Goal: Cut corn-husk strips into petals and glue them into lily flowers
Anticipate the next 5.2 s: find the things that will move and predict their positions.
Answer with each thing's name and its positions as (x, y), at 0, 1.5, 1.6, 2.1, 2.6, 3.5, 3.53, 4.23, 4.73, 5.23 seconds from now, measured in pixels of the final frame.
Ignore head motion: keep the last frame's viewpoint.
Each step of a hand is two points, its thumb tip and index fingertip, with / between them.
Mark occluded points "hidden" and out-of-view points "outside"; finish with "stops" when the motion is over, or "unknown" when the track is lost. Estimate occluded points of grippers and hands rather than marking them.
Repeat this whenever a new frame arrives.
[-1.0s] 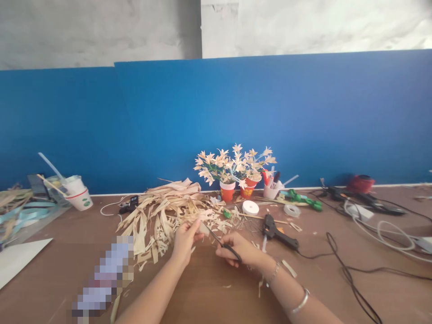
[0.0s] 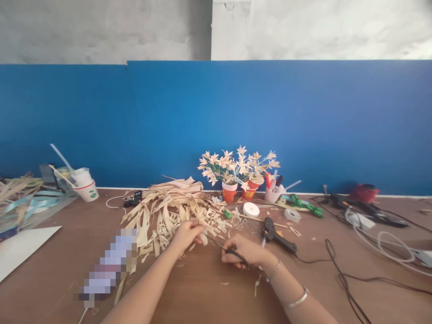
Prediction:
black-handled scissors: (227, 250) (227, 252) (227, 252) (225, 247) (225, 248) (224, 245) (224, 245) (239, 228) (233, 223) (236, 224)
pale corn-husk strip: (202, 237) (201, 232) (201, 232) (201, 227) (201, 227) (200, 222) (200, 222) (196, 220) (189, 218) (191, 219)
left hand: (206, 226)/(206, 230) (203, 223)/(203, 225) (202, 222)/(202, 224) (201, 219)/(201, 221) (201, 219)/(200, 221) (203, 220)/(202, 221) (203, 220)/(202, 221) (200, 222)/(201, 220) (193, 216)/(192, 218) unknown
right hand: (223, 261)/(226, 264) (224, 261)/(226, 264) (224, 259)/(226, 262) (221, 257)/(222, 260) (221, 257)/(222, 260) (218, 253)/(221, 256) (218, 253)/(221, 256) (228, 229)/(231, 233) (232, 231)/(228, 221) (234, 232)/(230, 219)

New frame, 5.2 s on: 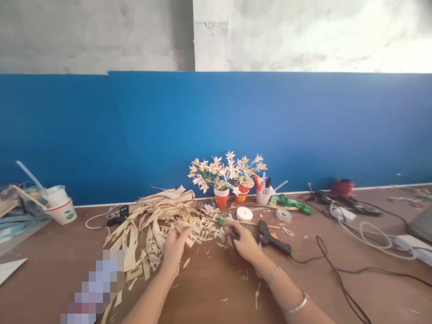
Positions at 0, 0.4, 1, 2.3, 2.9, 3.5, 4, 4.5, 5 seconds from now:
black-handled scissors: (230, 230) (234, 228) (234, 228) (223, 240) (227, 238) (226, 243) (225, 242) (217, 253) (224, 244)
pale corn-husk strip: (183, 230) (184, 231) (183, 226) (209, 245) (211, 244) (208, 245) (213, 249) (204, 239) (196, 223)
right hand: (229, 240)/(224, 226) (229, 234)/(226, 224) (228, 232)/(227, 221) (212, 246)/(214, 235) (218, 239)/(219, 228) (219, 243)/(217, 232) (220, 241)/(218, 230) (222, 257)/(209, 246) (216, 243)/(215, 233)

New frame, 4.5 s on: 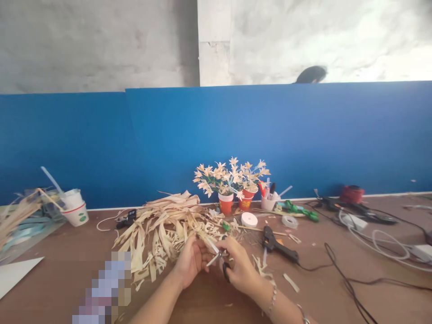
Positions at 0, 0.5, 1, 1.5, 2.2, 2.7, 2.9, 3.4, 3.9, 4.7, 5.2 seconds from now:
black-handled scissors: (222, 258) (229, 250) (225, 250) (224, 257) (221, 255) (229, 247) (233, 241) (237, 240) (236, 240) (219, 261) (219, 261)
pale corn-husk strip: (209, 244) (201, 227) (200, 230) (212, 246) (208, 240) (209, 253) (213, 248) (216, 246) (209, 241) (203, 239) (202, 238)
left hand: (202, 233)/(213, 249) (198, 229)/(197, 228) (196, 229)/(195, 227) (207, 236)/(210, 238) (204, 235)/(205, 235) (214, 244)/(214, 241) (215, 246)/(215, 248) (215, 247)/(212, 250) (213, 245)/(210, 242) (210, 241)/(209, 245) (210, 241)/(208, 245)
right hand: (227, 263)/(214, 250) (221, 248)/(220, 238) (214, 253)/(215, 251) (209, 259)/(210, 255) (207, 254)/(212, 260) (215, 249)/(218, 241) (220, 242)/(223, 235) (225, 237)/(228, 231) (222, 239)/(226, 234) (208, 266)/(211, 262) (206, 262)/(213, 263)

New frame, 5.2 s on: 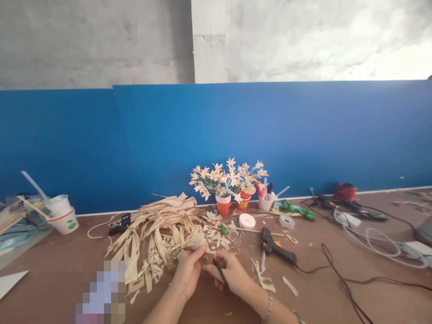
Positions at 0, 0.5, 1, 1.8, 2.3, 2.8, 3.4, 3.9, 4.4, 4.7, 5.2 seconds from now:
black-handled scissors: (217, 265) (218, 266) (218, 265) (226, 253) (228, 249) (224, 254) (215, 267) (216, 264) (216, 265) (218, 266) (220, 269)
pale corn-husk strip: (199, 243) (200, 244) (201, 243) (213, 255) (210, 252) (195, 242) (199, 246) (198, 246) (196, 244) (197, 248) (197, 250)
left hand: (207, 247)/(205, 250) (207, 247)/(206, 248) (206, 247)/(207, 248) (211, 255)/(215, 244) (215, 252)/(212, 258) (193, 237)/(192, 244) (199, 239)/(197, 246) (197, 237)/(196, 245) (195, 235)/(196, 246) (196, 235)/(196, 249) (198, 237)/(196, 248)
right hand: (203, 268)/(211, 268) (204, 265)/(214, 270) (205, 266)/(212, 270) (214, 261)/(215, 251) (215, 252)/(219, 242) (212, 255)/(214, 256) (205, 273)/(208, 276) (207, 269)/(213, 275) (207, 272)/(213, 278) (210, 276)/(215, 280) (213, 282)/(220, 285)

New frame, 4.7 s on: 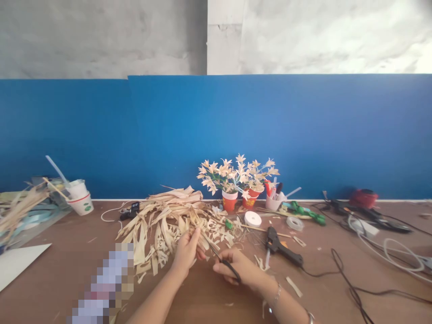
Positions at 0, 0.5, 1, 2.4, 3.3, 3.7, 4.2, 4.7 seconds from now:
black-handled scissors: (221, 259) (222, 262) (224, 264) stops
left hand: (201, 227)/(200, 240) (203, 229)/(200, 240) (205, 231)/(204, 237) (205, 236)/(201, 242) (203, 232)/(200, 237) stops
right hand: (213, 267)/(217, 271) (215, 273)/(222, 277) (218, 275)/(224, 279) stops

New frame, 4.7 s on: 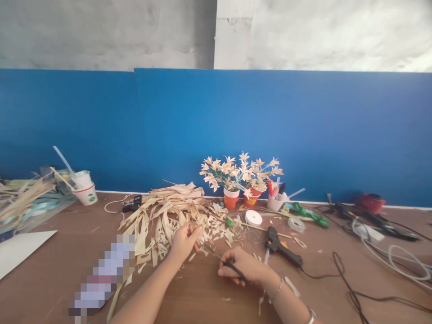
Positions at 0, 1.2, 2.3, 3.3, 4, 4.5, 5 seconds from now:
black-handled scissors: (225, 263) (221, 259) (220, 258) (235, 245) (238, 241) (234, 240) hidden
right hand: (218, 273)/(224, 276) (214, 269)/(220, 270) (211, 267)/(218, 268) (224, 248)/(229, 245) (236, 246)/(239, 235) (241, 248)/(237, 236) (222, 248)/(218, 245)

